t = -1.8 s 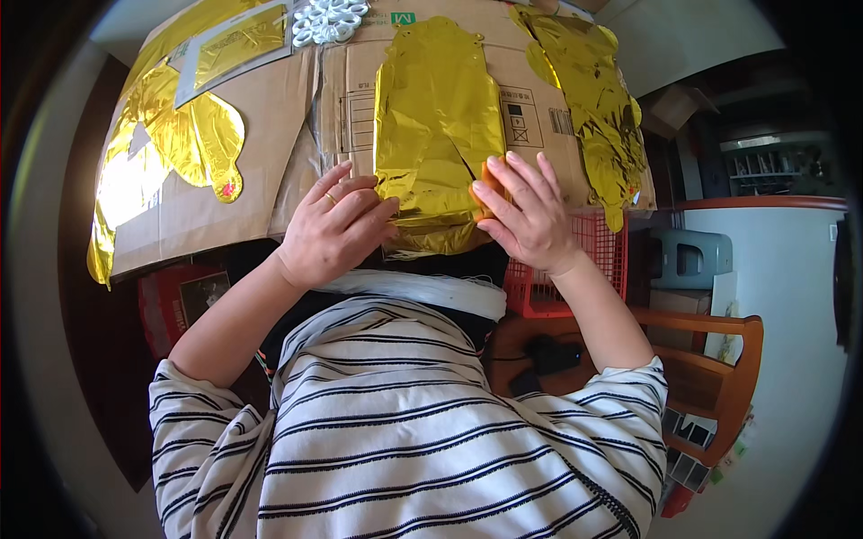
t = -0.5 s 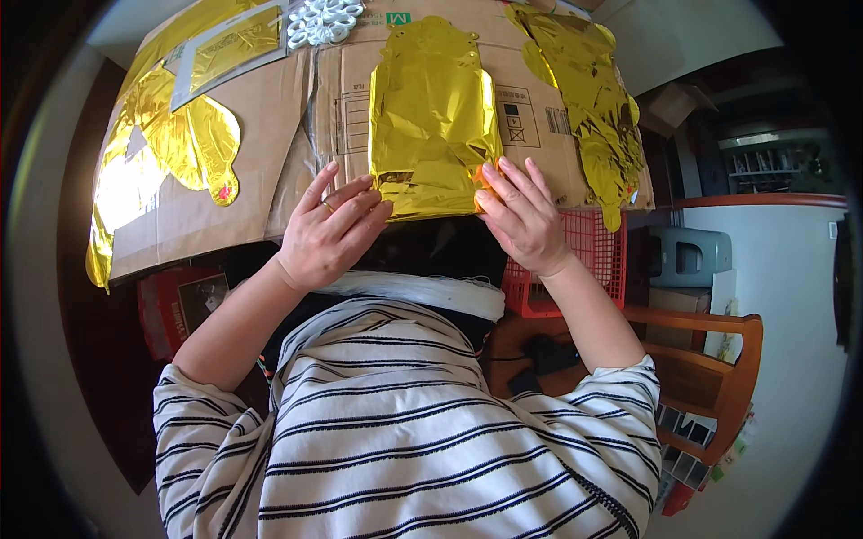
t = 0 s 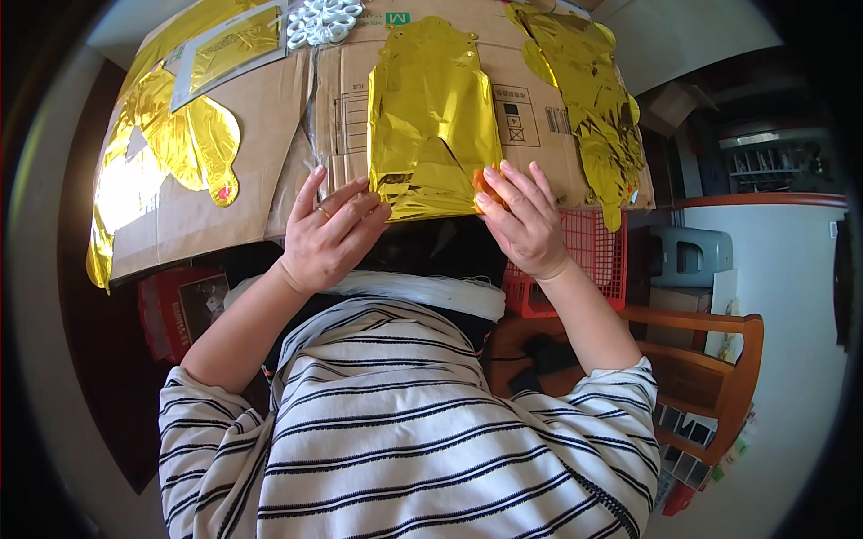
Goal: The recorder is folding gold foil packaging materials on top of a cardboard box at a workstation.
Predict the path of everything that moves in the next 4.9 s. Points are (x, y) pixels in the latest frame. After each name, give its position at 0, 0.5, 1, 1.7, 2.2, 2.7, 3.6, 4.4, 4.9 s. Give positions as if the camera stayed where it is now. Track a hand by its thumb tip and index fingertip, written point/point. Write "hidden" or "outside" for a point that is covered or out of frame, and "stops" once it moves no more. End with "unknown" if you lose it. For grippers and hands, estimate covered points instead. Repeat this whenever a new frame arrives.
gold foil balloon: (431, 125) (432, 127) (428, 130) (465, 41) (436, 113) stops
left hand: (375, 224)/(385, 208) (373, 221)/(379, 218) (369, 210)/(373, 207) (354, 36)/(372, 27) (361, 215)/(376, 199) (387, 183)/(399, 157) (377, 187)/(394, 164) (377, 191)/(385, 149) (377, 189)/(377, 143)
right hand: (485, 211)/(482, 196) (487, 213)/(482, 203) (489, 208)/(488, 203) (557, 71)/(560, 54) (495, 200)/(488, 187) (496, 191)/(488, 177) (498, 183)/(502, 197) (501, 190)/(520, 168) (502, 190)/(488, 149)

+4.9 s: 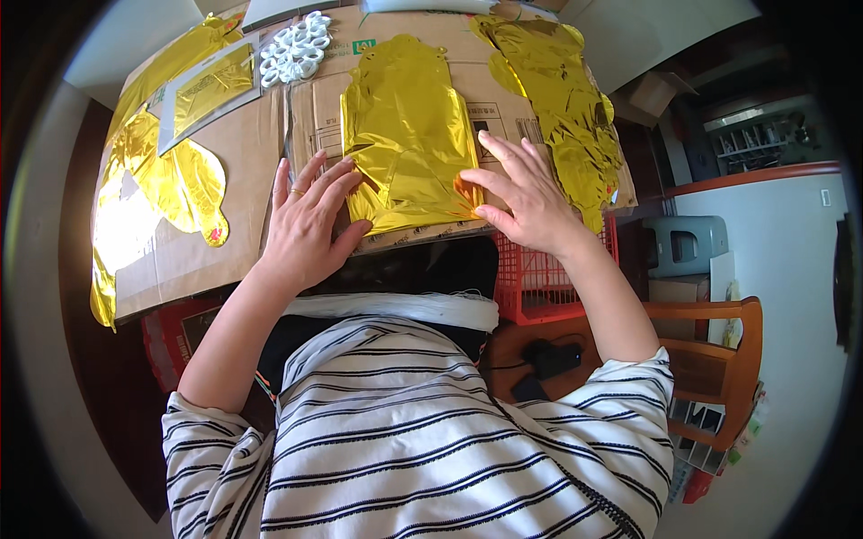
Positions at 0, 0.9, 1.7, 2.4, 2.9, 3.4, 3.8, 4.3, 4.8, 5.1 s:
left hand: (361, 220)/(357, 176) (359, 229)/(348, 134) (360, 188)/(354, 118) (330, 208)/(325, 180) (333, 213)/(340, 191) (329, 211)/(344, 182) (335, 218)/(350, 182) (340, 220)/(351, 174) (328, 215)/(346, 168) (331, 199)/(352, 179)
right hand: (482, 208)/(464, 170) (484, 224)/(461, 114) (480, 184)/(483, 96) (442, 200)/(440, 148) (393, 230)/(385, 208) (397, 233)/(382, 210) (395, 231)/(366, 205) (395, 234)/(364, 216) (393, 235)/(363, 224) (395, 234)/(361, 224)

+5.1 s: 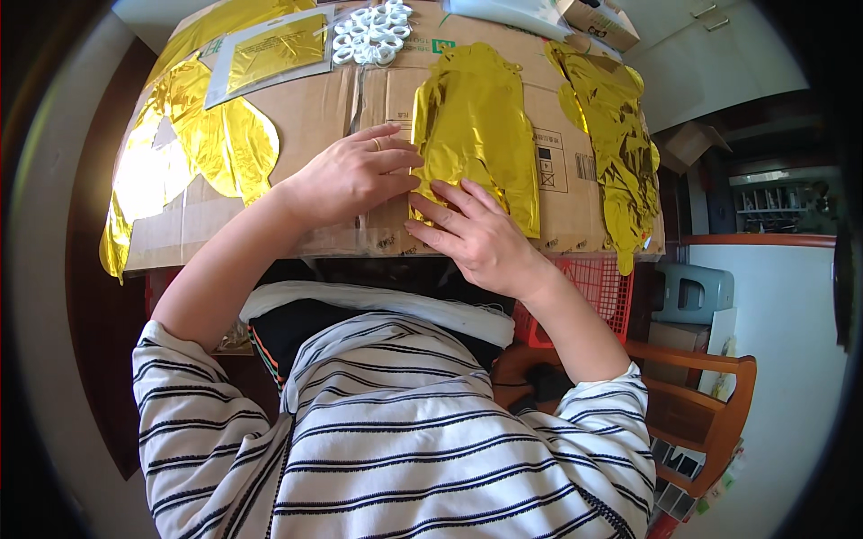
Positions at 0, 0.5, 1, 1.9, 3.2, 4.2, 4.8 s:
left hand: (388, 194)/(414, 178) (379, 195)/(407, 179) (391, 208)/(412, 184) (417, 164)/(412, 129) (469, 184)/(471, 141) (478, 215)/(492, 165) (481, 220)/(491, 166)
right hand: (445, 241)/(414, 224) (445, 246)/(411, 231) (443, 253)/(419, 222) (428, 261)/(406, 230) (431, 259)/(412, 233) (511, 261)/(522, 218) (526, 248)/(534, 212)

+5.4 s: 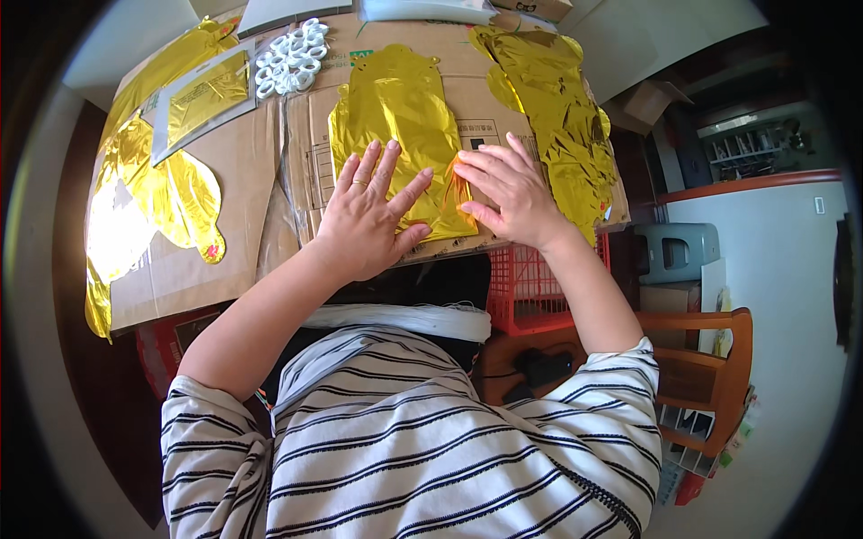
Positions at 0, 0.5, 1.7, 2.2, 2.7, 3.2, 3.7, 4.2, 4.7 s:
gold foil balloon: (399, 144) (399, 145) (398, 142) (397, 146) (396, 149) (400, 153) (401, 168) (399, 187) (403, 204)
right hand: (464, 207)/(458, 168) (471, 219)/(450, 116) (426, 185)/(435, 112) (419, 216)/(424, 146) (432, 206)/(433, 137) (463, 235)/(465, 195) (469, 212)/(471, 190) (449, 235)/(448, 197) (448, 244)/(447, 200)

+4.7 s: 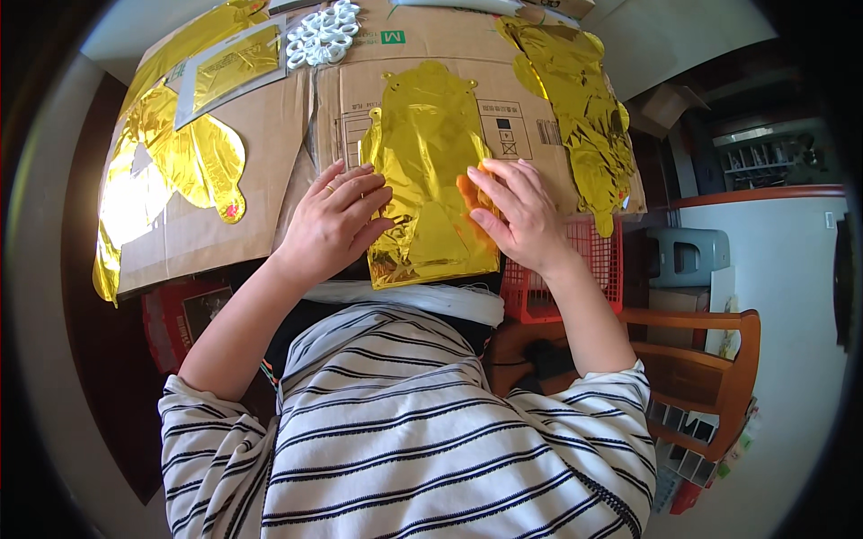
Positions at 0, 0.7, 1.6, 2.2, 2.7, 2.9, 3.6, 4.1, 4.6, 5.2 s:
gold foil balloon: (429, 175) (425, 181) (426, 183) (427, 185) (426, 184) (426, 184) (424, 181) (428, 200) (425, 208) (418, 217)
left hand: (385, 223)/(386, 192) (383, 227)/(387, 209) (387, 241)/(396, 220) (388, 246)/(396, 224) (386, 250)/(396, 228) (384, 251)/(395, 226) (382, 246)/(383, 240) (382, 251)/(390, 250) (372, 243)/(384, 258) (361, 238)/(378, 250)
right hand: (470, 217)/(472, 174) (472, 229)/(468, 194) (471, 233)/(467, 206) (467, 237)/(466, 207) (469, 234)/(462, 209) (469, 234)/(463, 210) (471, 231)/(462, 209) (498, 242)/(492, 235) (478, 244)/(468, 236) (472, 254)/(452, 244)

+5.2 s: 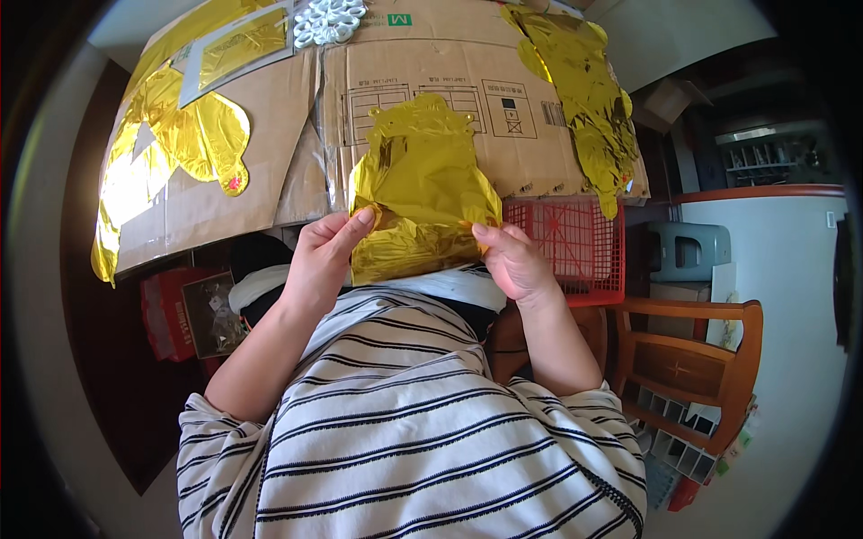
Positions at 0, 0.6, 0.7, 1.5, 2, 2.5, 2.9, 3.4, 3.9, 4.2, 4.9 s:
gold foil balloon: (423, 190) (425, 188) (425, 187) (426, 180) (431, 171) (433, 170) (433, 166) (461, 37) (425, 125) (428, 152) (432, 150)
left hand: (366, 210)/(383, 224) (359, 209)/(376, 214) (358, 210)/(374, 214) (356, 183)/(366, 179) (366, 202)/(368, 154) (364, 202)/(372, 158) (357, 193)/(366, 161) (356, 67)/(371, 35) (355, 176)/(357, 110) (362, 212)/(368, 131) (378, 210)/(382, 147)
right hand: (477, 228)/(457, 219) (470, 224)/(462, 207) (470, 221)/(462, 202) (470, 212)/(468, 192) (476, 203)/(473, 184) (477, 201)/(477, 174) (477, 195)/(477, 166) (512, 92)/(521, 60) (481, 188)/(483, 156) (477, 201)/(480, 180) (481, 214)/(491, 196)

